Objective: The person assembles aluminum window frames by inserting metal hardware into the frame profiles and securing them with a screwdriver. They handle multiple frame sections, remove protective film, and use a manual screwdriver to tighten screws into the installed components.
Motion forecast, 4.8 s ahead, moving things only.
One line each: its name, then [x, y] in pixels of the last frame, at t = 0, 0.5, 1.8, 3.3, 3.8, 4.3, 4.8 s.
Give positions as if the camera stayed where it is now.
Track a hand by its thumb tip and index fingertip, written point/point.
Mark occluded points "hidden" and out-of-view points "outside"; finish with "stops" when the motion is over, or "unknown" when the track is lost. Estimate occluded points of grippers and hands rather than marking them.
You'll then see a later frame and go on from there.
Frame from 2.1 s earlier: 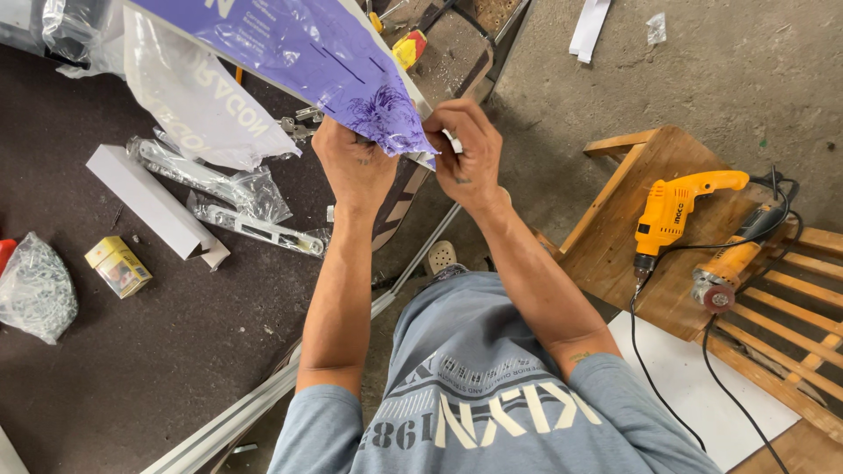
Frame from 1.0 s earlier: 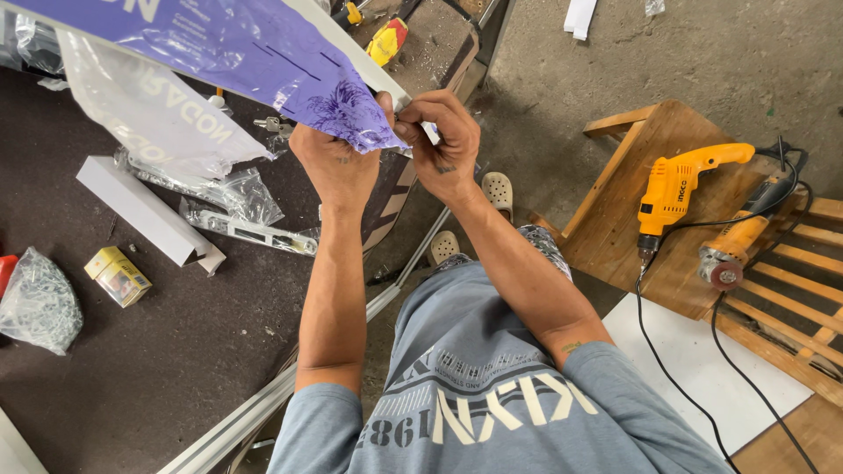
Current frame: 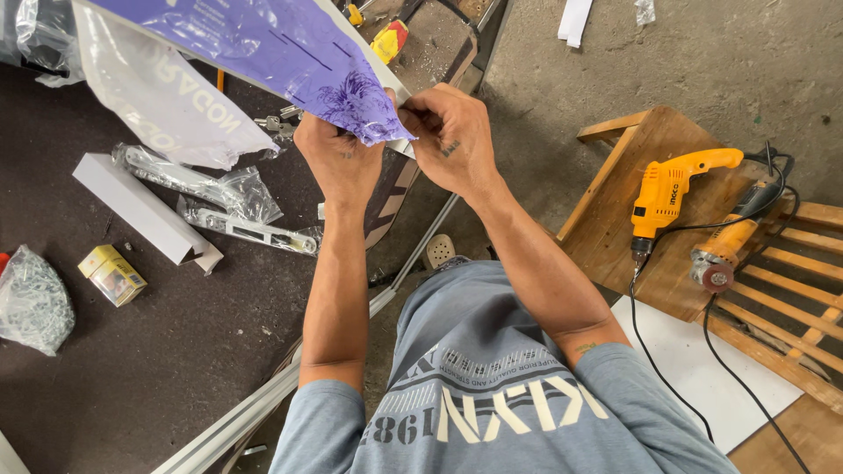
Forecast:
white aluminum window frame with purple film: [310, 55] [310, 50] [331, 82] [347, 84] [337, 84] stops
red and yellow screwdriver: [390, 41] [390, 41] [502, 193] [512, 189] [509, 188] [509, 185] [510, 178]
left hand: [390, 98]/[366, 103] [393, 97]/[378, 98] [395, 96]/[363, 85] [396, 97]/[366, 92] [400, 99]/[363, 88] [399, 97]/[365, 90] [391, 94]/[363, 83]
right hand: [402, 116]/[407, 114] [429, 58]/[425, 42] [511, 216]/[526, 179] [546, 208]/[561, 170] [534, 228]/[584, 189] [543, 192]/[568, 157] [583, 182]/[558, 169]

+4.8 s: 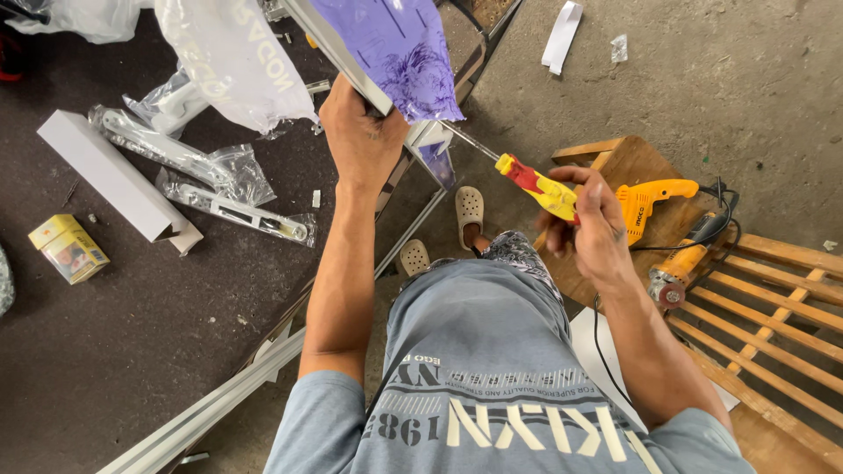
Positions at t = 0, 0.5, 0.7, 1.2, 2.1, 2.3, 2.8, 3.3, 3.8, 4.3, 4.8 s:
white aluminum window frame with purple film: [389, 55] [385, 43] [381, 34] outside outside outside outside outside stops
red and yellow screwdriver: [524, 178] [520, 181] [521, 179] [516, 184] [512, 197] [510, 192] [509, 190] [536, 202] [573, 176] [570, 166] [504, 252]
left hand: [415, 85]/[390, 71] [423, 86]/[389, 67] [423, 85]/[390, 67] [418, 86]/[386, 75] [413, 110]/[397, 103] [412, 104]/[399, 90] [404, 110]/[396, 98] [346, 102]/[344, 95] outside outside [376, 183]/[372, 161]
right hand: [588, 188]/[562, 176] [561, 212]/[566, 177] [540, 197]/[553, 172] [572, 176]/[524, 184] [535, 178]/[509, 199] [528, 198]/[511, 190] [526, 199]/[507, 188] [562, 208]/[528, 199] [581, 190]/[566, 170] [574, 185]/[566, 157] [507, 283]/[499, 223]

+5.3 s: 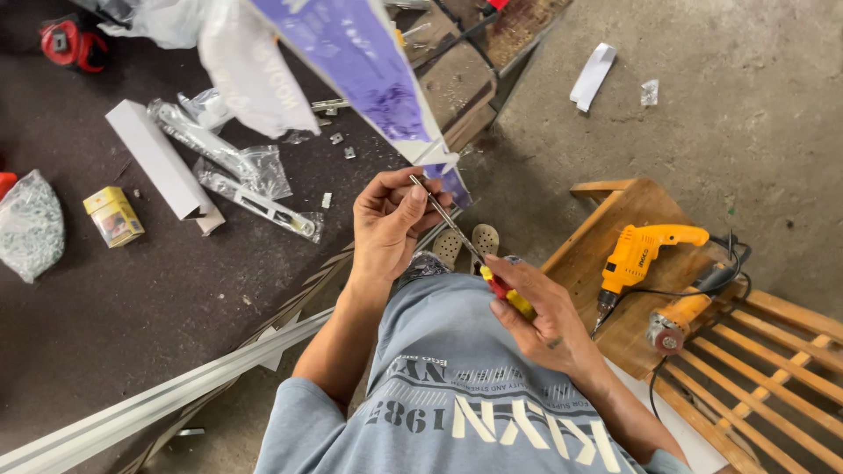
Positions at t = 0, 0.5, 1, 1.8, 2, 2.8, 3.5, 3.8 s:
white aluminum window frame with purple film: [358, 66] [358, 66] [358, 66] [358, 66] [358, 66] outside [323, 16] [327, 17]
red and yellow screwdriver: [497, 284] [510, 253] [506, 249] [538, 257] [543, 272] [533, 256] [521, 257] [527, 263]
small metal screw: [415, 180] [431, 142] [457, 149] [460, 129] [463, 135] [454, 122] stops
left hand: [415, 192]/[419, 175] [430, 158]/[445, 133] [453, 162]/[463, 147] [457, 140]/[473, 140] [460, 144]/[474, 147] [444, 132]/[446, 131] [449, 126]/[453, 121] [431, 128]/[434, 106]
right hand: [496, 309]/[493, 262] [505, 272]/[508, 229] [506, 259]/[502, 218] [519, 246]/[507, 197] [521, 230]/[505, 174] [496, 191]/[471, 142] [484, 179]/[471, 128] [487, 183]/[468, 133]

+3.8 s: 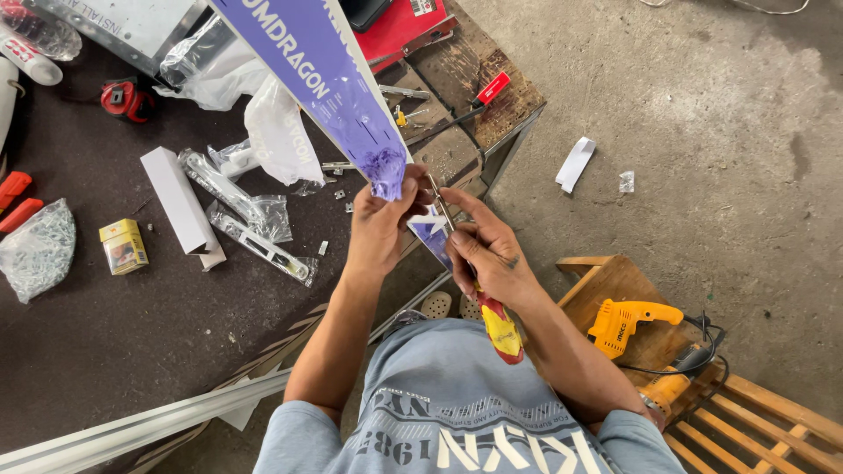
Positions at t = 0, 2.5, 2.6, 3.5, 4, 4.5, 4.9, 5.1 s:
white aluminum window frame with purple film: [336, 99] hidden hidden [282, 112] [233, 90] [224, 90] [228, 78] [235, 82]
red and yellow screwdriver: [487, 305] [487, 247] [480, 241] [460, 234] [435, 237] [444, 230] [442, 238] [427, 233]
right hand: [456, 234]/[442, 192] [421, 163]/[423, 184] [413, 159]/[399, 158] [381, 150]/[384, 140] [376, 149]/[375, 149] [377, 138]/[377, 152] [376, 174]/[390, 141] [411, 255]/[407, 172]

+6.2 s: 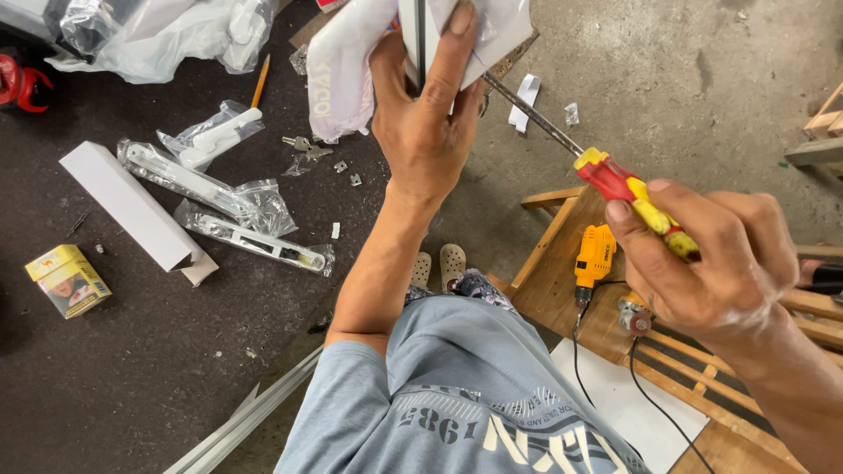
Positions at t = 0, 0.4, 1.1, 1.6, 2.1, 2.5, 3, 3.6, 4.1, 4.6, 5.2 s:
white aluminum window frame with purple film: [428, 39] [431, 35] [428, 46] [430, 50] [435, 37] [431, 35] [428, 31] [427, 27] [420, 25] stops
red and yellow screwdriver: [613, 180] [616, 181] [612, 175] [617, 173] [609, 177] [616, 164] [621, 169] [610, 174] [610, 174] [613, 171] [633, 157]
left hand: [483, 71]/[464, 27] [479, 83]/[426, 42] [476, 78]/[357, 38] [474, 83]/[386, 52] [469, 88]/[447, 69] [468, 79]/[454, 67] [467, 82]/[447, 64] [469, 84]/[453, 69] [466, 85]/[450, 69] [464, 82]/[452, 77] [460, 85]/[447, 67]
right hand: [622, 213]/[630, 203] [632, 214]/[660, 157] [626, 198]/[649, 154] [633, 205]/[645, 164] [624, 198]/[627, 156] [621, 198]/[652, 162] [624, 195]/[653, 156] [631, 194]/[636, 179] [613, 215]/[632, 168] [618, 216]/[639, 154] [613, 207]/[648, 139]

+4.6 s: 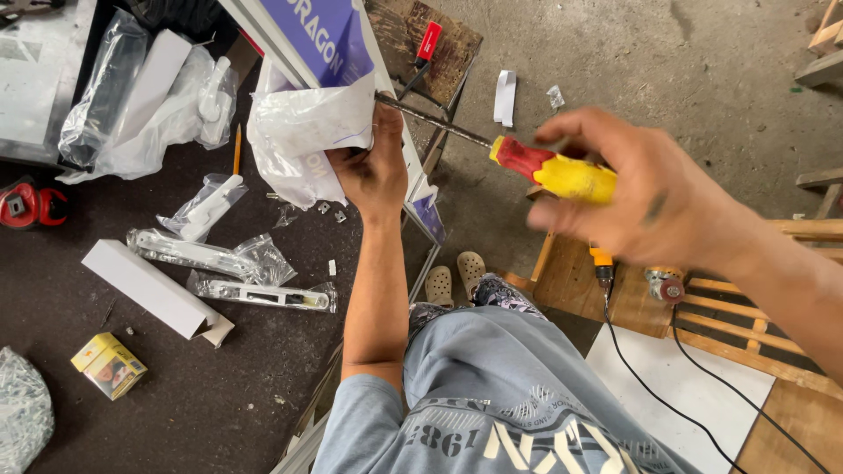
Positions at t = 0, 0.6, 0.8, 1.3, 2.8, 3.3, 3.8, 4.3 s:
white aluminum window frame with purple film: [332, 68] [336, 69] [335, 72] [330, 73] [313, 47] [308, 39] [305, 39] [300, 39]
red and yellow screwdriver: [527, 161] [533, 145] [523, 168] [523, 164] [510, 161] [528, 154] [545, 148] [523, 163]
left hand: [391, 111]/[381, 109] [390, 114]/[374, 101] [389, 116]/[375, 105] [390, 101]/[371, 85] [385, 105]/[369, 89] [383, 102]/[355, 81] stops
right hand: [541, 201]/[547, 138] [532, 195]/[540, 125] [539, 182]/[533, 149] [536, 182]/[527, 145] [522, 198]/[506, 133] [546, 185]/[507, 138] [546, 177]/[534, 122] [531, 232]/[514, 139]

